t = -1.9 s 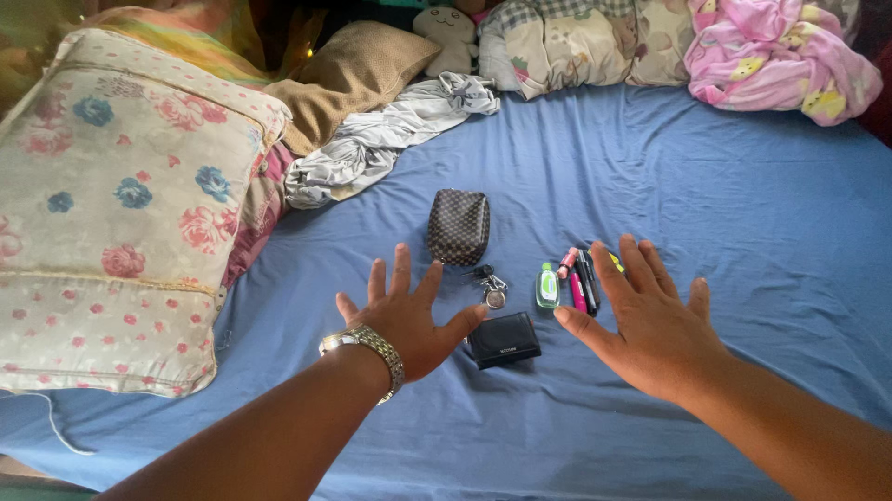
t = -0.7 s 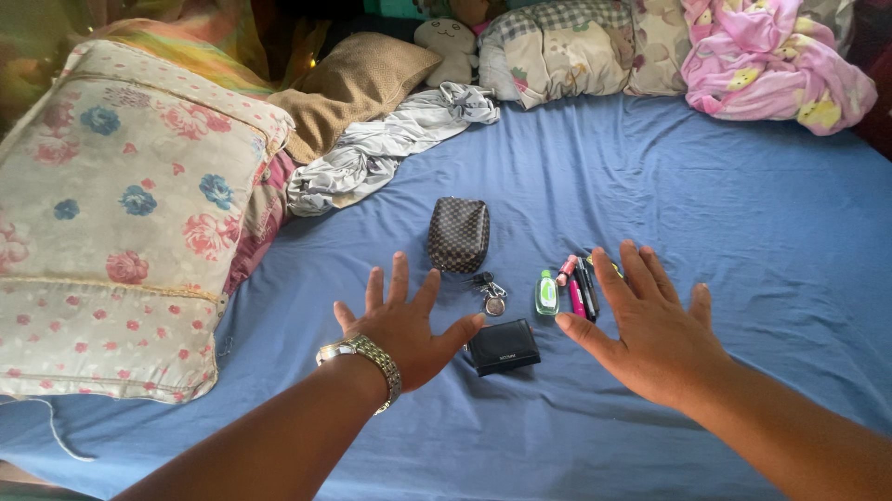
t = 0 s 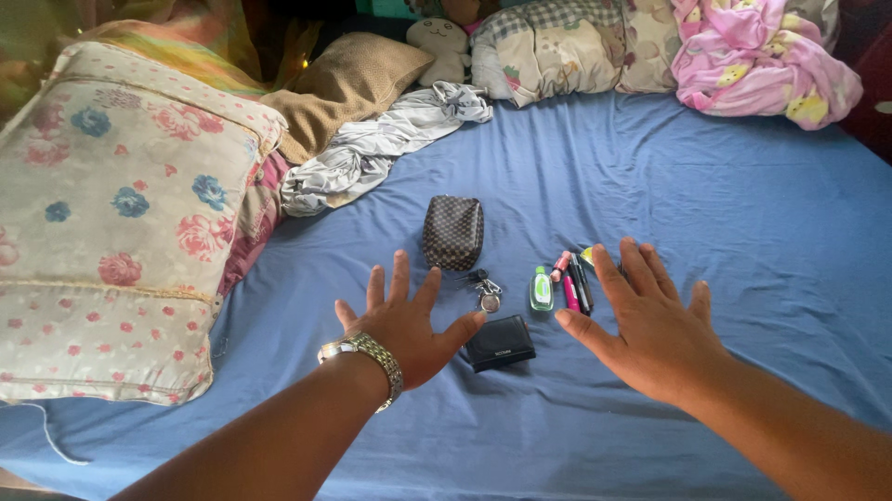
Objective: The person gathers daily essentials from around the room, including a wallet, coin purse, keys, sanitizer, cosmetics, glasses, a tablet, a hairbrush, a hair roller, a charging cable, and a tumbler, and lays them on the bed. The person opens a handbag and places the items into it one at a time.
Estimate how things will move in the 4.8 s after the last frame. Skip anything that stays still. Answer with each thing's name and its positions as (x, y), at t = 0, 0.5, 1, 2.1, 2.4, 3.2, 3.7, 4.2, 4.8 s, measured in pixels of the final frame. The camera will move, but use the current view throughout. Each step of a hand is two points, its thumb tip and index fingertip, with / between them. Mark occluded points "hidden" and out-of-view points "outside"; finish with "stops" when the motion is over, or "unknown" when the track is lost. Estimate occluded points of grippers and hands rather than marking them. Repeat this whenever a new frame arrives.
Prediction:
left hand: (482, 321)/(434, 272) (492, 325)/(449, 269) (514, 306)/(478, 254) outside outside outside outside outside outside
right hand: (563, 318)/(601, 248) (566, 321)/(611, 253) (605, 327)/(648, 260) outside outside outside outside outside outside

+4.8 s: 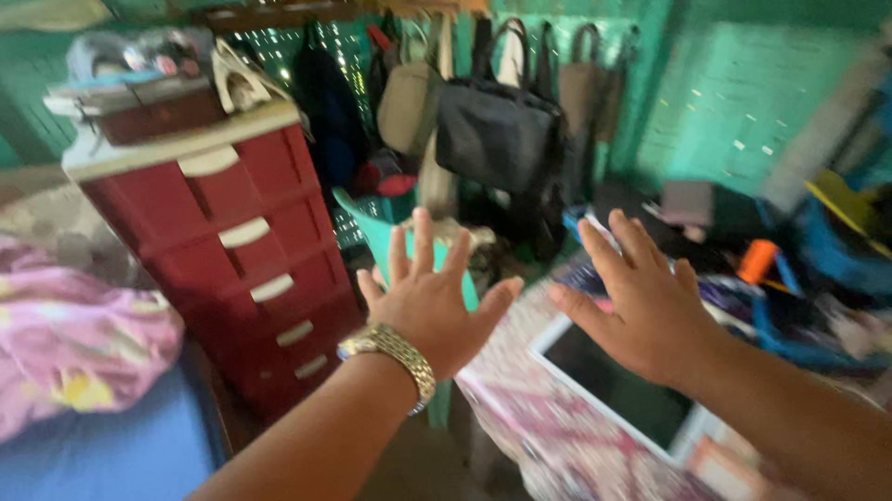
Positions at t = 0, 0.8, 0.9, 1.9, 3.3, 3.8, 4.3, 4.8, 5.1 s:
black handbag with red-edged handles: (496, 136) (496, 136) (496, 136) (496, 136) (520, 130) (507, 144) (547, 182) (609, 283) (666, 408)
left hand: (517, 290)/(462, 228) (441, 125)/(416, 100) (442, 115)/(418, 92) (499, 71)/(486, 50) (525, 22)/(521, 35) (509, 8)/(509, 24) outside/(561, 19) (662, 46)/(653, 76) (820, 96)/(799, 133)
right hand: (557, 299)/(588, 221) (464, 129)/(491, 90) (467, 123)/(494, 86) (518, 85)/(545, 60) (526, 50)/(560, 29) (530, 55)/(538, 61) (587, 50)/(587, 83) (696, 106)/(682, 160) (861, 209)/(820, 283)

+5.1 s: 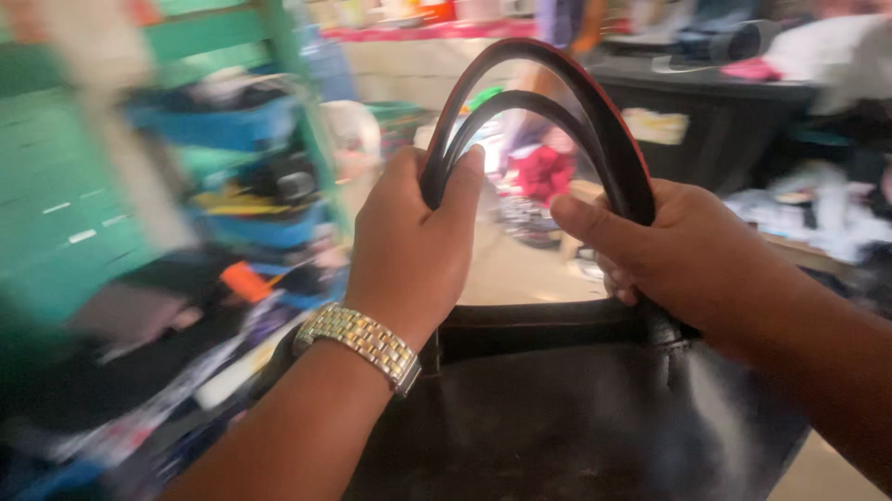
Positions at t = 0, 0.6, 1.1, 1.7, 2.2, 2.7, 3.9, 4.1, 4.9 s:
black handbag with red-edged handles: (564, 411) outside outside outside outside hidden hidden hidden hidden
left hand: (476, 155)/(450, 189) outside outside outside outside unknown
right hand: (569, 207)/(600, 262) outside outside outside unknown

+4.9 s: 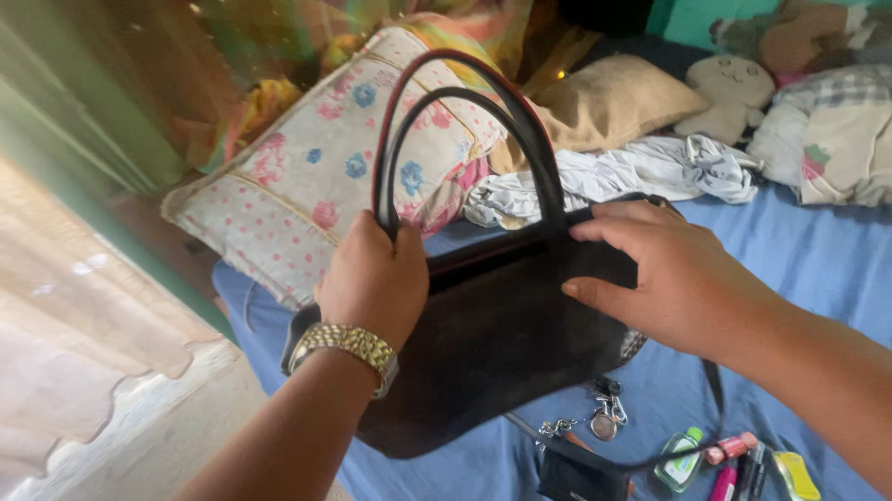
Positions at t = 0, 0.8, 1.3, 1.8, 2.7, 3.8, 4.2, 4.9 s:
black handbag with red-edged handles: (495, 334) (448, 309) (459, 296) (474, 270) (432, 278) hidden hidden hidden
left hand: (407, 225)/(386, 242) (411, 266)/(395, 267) (424, 264)/(397, 256) (423, 242)/(389, 228) (436, 304)/(400, 259) unknown
right hand: (571, 291)/(578, 235) (559, 204)/(556, 208) (666, 7)/(660, 23) outside (829, 425)/(783, 425) unknown

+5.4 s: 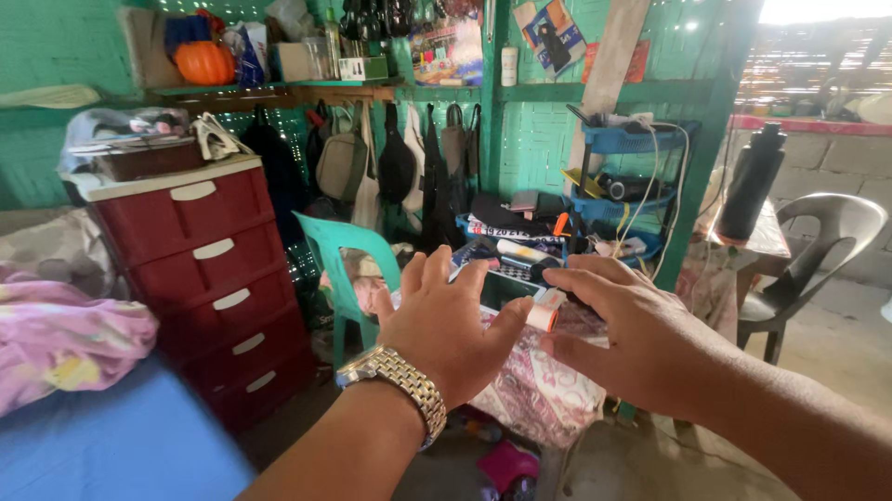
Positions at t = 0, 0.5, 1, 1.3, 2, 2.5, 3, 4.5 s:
clear thin-framed eyeglasses: hidden hidden hidden (402, 4) (402, 4) (402, 4) (402, 4) outside
left hand: (522, 308)/(483, 259) (488, 206)/(460, 183) (451, 156)/(427, 142) (442, 139)/(420, 126) (392, 99)/(383, 85) (386, 64)/(377, 48) (401, 34)/(395, 21) outside
right hand: (548, 345)/(552, 270) (504, 233)/(505, 194) (465, 180)/(466, 155) (450, 155)/(449, 130) (402, 112)/(408, 92) (395, 72)/(400, 55) (410, 44)/(411, 25) (416, 6)/outside

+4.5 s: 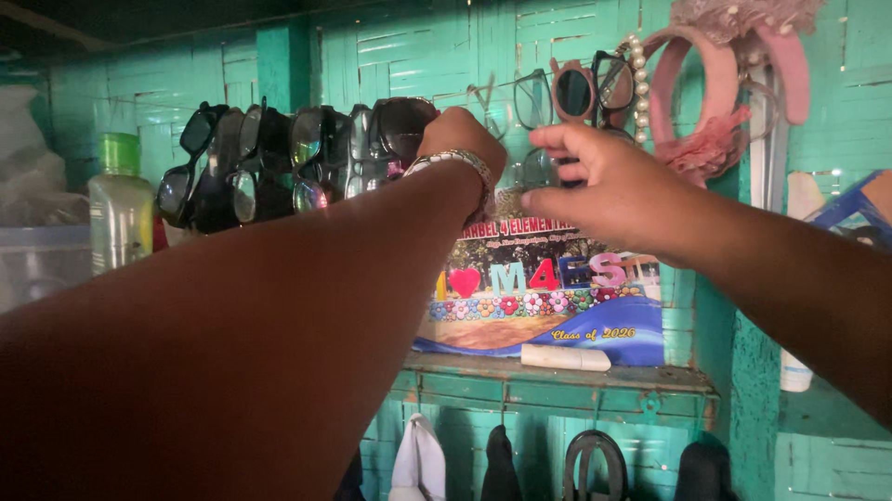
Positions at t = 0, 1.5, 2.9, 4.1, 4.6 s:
clear thin-framed eyeglasses: (489, 118) (504, 287) hidden hidden hidden
left hand: (486, 147)/(469, 143) (502, 277)/(504, 290) unknown
right hand: (523, 208)/(533, 140) (544, 275)/(511, 276) unknown

